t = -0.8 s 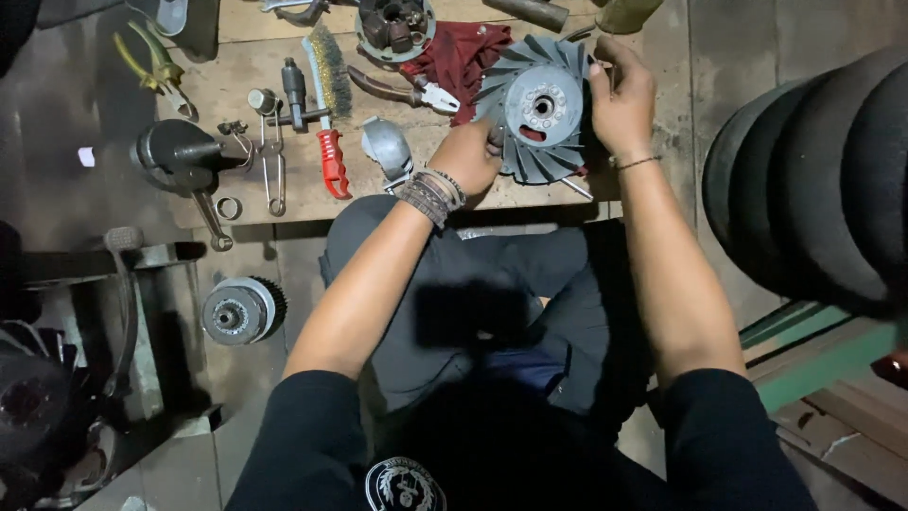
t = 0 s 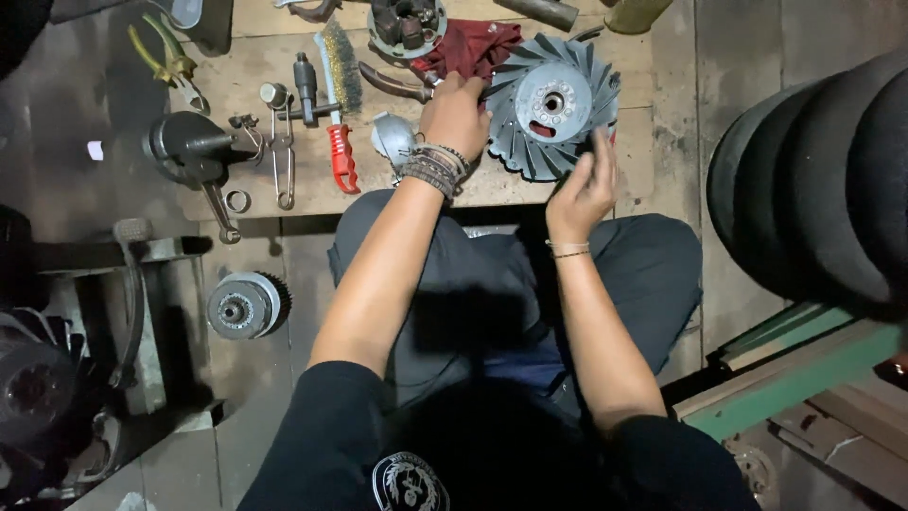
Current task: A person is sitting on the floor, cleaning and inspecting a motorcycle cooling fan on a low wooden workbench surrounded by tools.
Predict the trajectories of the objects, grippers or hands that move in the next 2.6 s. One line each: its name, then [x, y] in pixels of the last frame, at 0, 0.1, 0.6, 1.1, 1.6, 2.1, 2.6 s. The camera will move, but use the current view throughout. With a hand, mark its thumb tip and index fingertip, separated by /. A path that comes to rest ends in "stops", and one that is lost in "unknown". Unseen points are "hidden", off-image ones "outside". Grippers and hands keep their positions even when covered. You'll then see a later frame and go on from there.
thin metal pick tool: hidden [578, 178] [604, 115] [582, 156] [561, 196] [574, 182] [586, 169]
left hand: [487, 112]/[480, 90] [488, 111]/[481, 85] [498, 128]/[484, 102] [507, 150]/[485, 122] [501, 149]/[485, 123] [508, 157]/[488, 121] [512, 155]/[487, 117]
right hand: [590, 157]/[597, 132] [564, 159]/[594, 131] [576, 154]/[586, 121] [593, 164]/[585, 140] [550, 174]/[542, 162] [557, 161]/[539, 152] [566, 127]/[550, 124]

